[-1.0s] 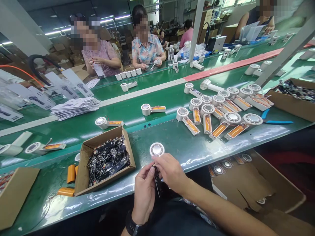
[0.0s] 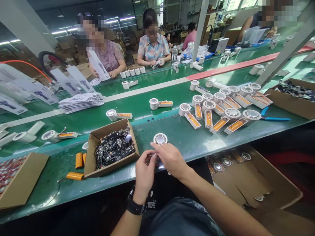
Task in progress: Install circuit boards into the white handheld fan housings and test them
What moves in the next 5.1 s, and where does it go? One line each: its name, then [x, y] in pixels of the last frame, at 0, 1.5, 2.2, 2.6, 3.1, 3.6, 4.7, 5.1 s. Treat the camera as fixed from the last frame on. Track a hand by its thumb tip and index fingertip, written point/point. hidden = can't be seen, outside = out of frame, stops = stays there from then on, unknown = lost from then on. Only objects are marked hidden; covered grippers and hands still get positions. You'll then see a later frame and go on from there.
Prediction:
white handheld fan housing with orange battery: [162, 147] [161, 144] [162, 143] [161, 144] [163, 149] [160, 143] [156, 142] [154, 144]
black circuit board: [154, 164] [155, 161] [157, 163] [157, 166] [165, 163] [176, 160] [168, 153] [171, 155]
left hand: [158, 154]/[158, 153] [157, 149]/[159, 151] [158, 151]/[160, 152] [159, 151]/[160, 152] [157, 154]/[157, 149] [162, 150]/[151, 135] [155, 148]/[145, 131] [155, 147]/[148, 136]
right hand: [158, 152]/[149, 145] [162, 150]/[154, 138] [162, 151]/[153, 138] [162, 150]/[154, 142] [167, 152]/[165, 152] [171, 148]/[167, 148] [164, 153]/[165, 150] [160, 149]/[159, 149]

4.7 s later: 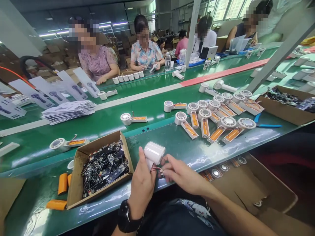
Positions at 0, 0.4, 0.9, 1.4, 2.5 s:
white handheld fan housing with orange battery: [152, 159] [149, 160] [150, 164] [152, 172] [153, 168]
black circuit board: [166, 173] [169, 173] [161, 174] [159, 179] [164, 175]
left hand: [151, 165]/[140, 147] [152, 164]/[143, 151] [152, 165]/[147, 157] [154, 167]/[150, 161] [153, 168]/[142, 157]
right hand: [162, 173]/[162, 169] [157, 167]/[156, 166] [160, 174]/[153, 171] [163, 179]/[156, 180] [166, 180]/[157, 169]

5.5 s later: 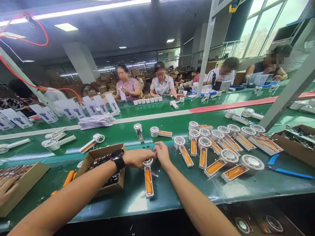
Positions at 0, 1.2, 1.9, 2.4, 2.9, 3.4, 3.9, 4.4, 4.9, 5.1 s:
white handheld fan housing with orange battery: [148, 176] [143, 180] [146, 178] [147, 176] [146, 177] [146, 185] [148, 177] [150, 181] [147, 183] [146, 181]
black circuit board: hidden hidden hidden hidden hidden hidden hidden [137, 179] [138, 183] [139, 187]
left hand: [146, 164]/[153, 162] [139, 178]/[145, 182] [145, 189]/[148, 183] unknown
right hand: [152, 144]/[153, 143] [147, 184]/[143, 184] [147, 178]/[145, 178] [147, 182]/[143, 182] [147, 180]/[143, 184] [145, 186]/[144, 189] [147, 186]/[144, 187] [148, 183]/[146, 185] [148, 184]/[144, 187] [147, 182]/[141, 186]

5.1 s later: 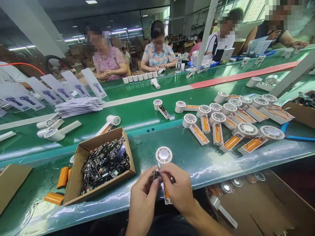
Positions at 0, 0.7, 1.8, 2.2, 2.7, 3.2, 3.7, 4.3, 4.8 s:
black circuit board: [156, 177] [157, 184] [161, 179] [161, 184] [160, 182] [157, 189] [158, 187] [156, 189] [158, 183]
left hand: [158, 178]/[159, 169] [157, 177]/[158, 170] [163, 177]/[164, 178] [163, 174]/[163, 182] [161, 175]/[161, 177] [158, 174]/[159, 171] [158, 177]/[158, 173] [155, 174]/[156, 171] [159, 178]/[159, 173]
right hand: [165, 170]/[159, 176] [165, 172]/[158, 165] [170, 180]/[155, 163] [166, 175]/[160, 168] [166, 175]/[164, 163] [169, 171]/[169, 156] [166, 173]/[164, 157] [181, 171]/[172, 170] [163, 173]/[155, 159]

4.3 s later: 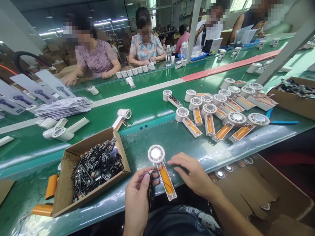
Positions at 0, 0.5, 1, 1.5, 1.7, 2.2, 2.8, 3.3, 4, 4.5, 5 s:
white handheld fan housing with orange battery: [161, 170] [159, 165] [160, 166] [160, 170] [159, 167] [158, 167] [158, 165] [160, 170] [153, 167] [151, 169] [154, 189]
black circuit board: [151, 187] [152, 181] [153, 183] [149, 193] [151, 192] [151, 191] [150, 192] [179, 193] [175, 187] [178, 191] [161, 189]
left hand: [149, 172]/[151, 169] [154, 175]/[154, 170] [154, 179]/[159, 175] [153, 173]/[153, 173] [150, 173]/[152, 174] [152, 174]/[153, 175] [154, 174]/[153, 175] [160, 176]/[151, 158] [154, 174]/[141, 153] [156, 172]/[142, 157] [157, 180]/[154, 169]
right hand: [175, 166]/[166, 166] [157, 171]/[147, 157] [157, 171]/[151, 152] [159, 170]/[159, 150] [158, 173]/[153, 154] [159, 174]/[153, 158] [157, 175]/[148, 170] [171, 175]/[166, 172] [164, 177]/[165, 178] [163, 177]/[164, 170] [162, 201]/[153, 199]

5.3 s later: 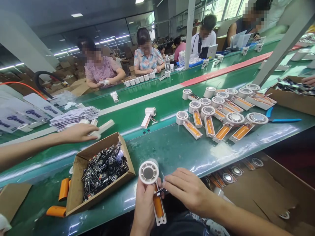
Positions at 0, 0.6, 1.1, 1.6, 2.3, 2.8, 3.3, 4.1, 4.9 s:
white handheld fan housing with orange battery: [154, 187] [150, 180] [147, 173] [143, 173] [142, 168] [131, 116] [142, 113] stops
black circuit board: [161, 191] [163, 185] [158, 183] [152, 184] [149, 179] [132, 119] [144, 117] stops
white handheld fan housing with orange battery: [148, 117] [148, 117] [148, 117] [148, 117] [148, 117] [148, 117] [155, 111] [158, 172] [159, 174]
left hand: [157, 177]/[156, 175] [148, 172]/[145, 166] [155, 175]/[133, 165] [149, 172]/[141, 161] [148, 164]/[143, 155] [143, 176]/[148, 157] [116, 118]/[113, 114] [163, 181]/[167, 168] [160, 171]/[162, 173]
right hand: [170, 192]/[161, 188] [173, 191]/[160, 178] [168, 192]/[155, 177] [163, 203]/[154, 177] [159, 192]/[157, 164] [132, 118]/[135, 117] [153, 119]/[156, 115] [171, 181]/[161, 177] [166, 173]/[160, 174]

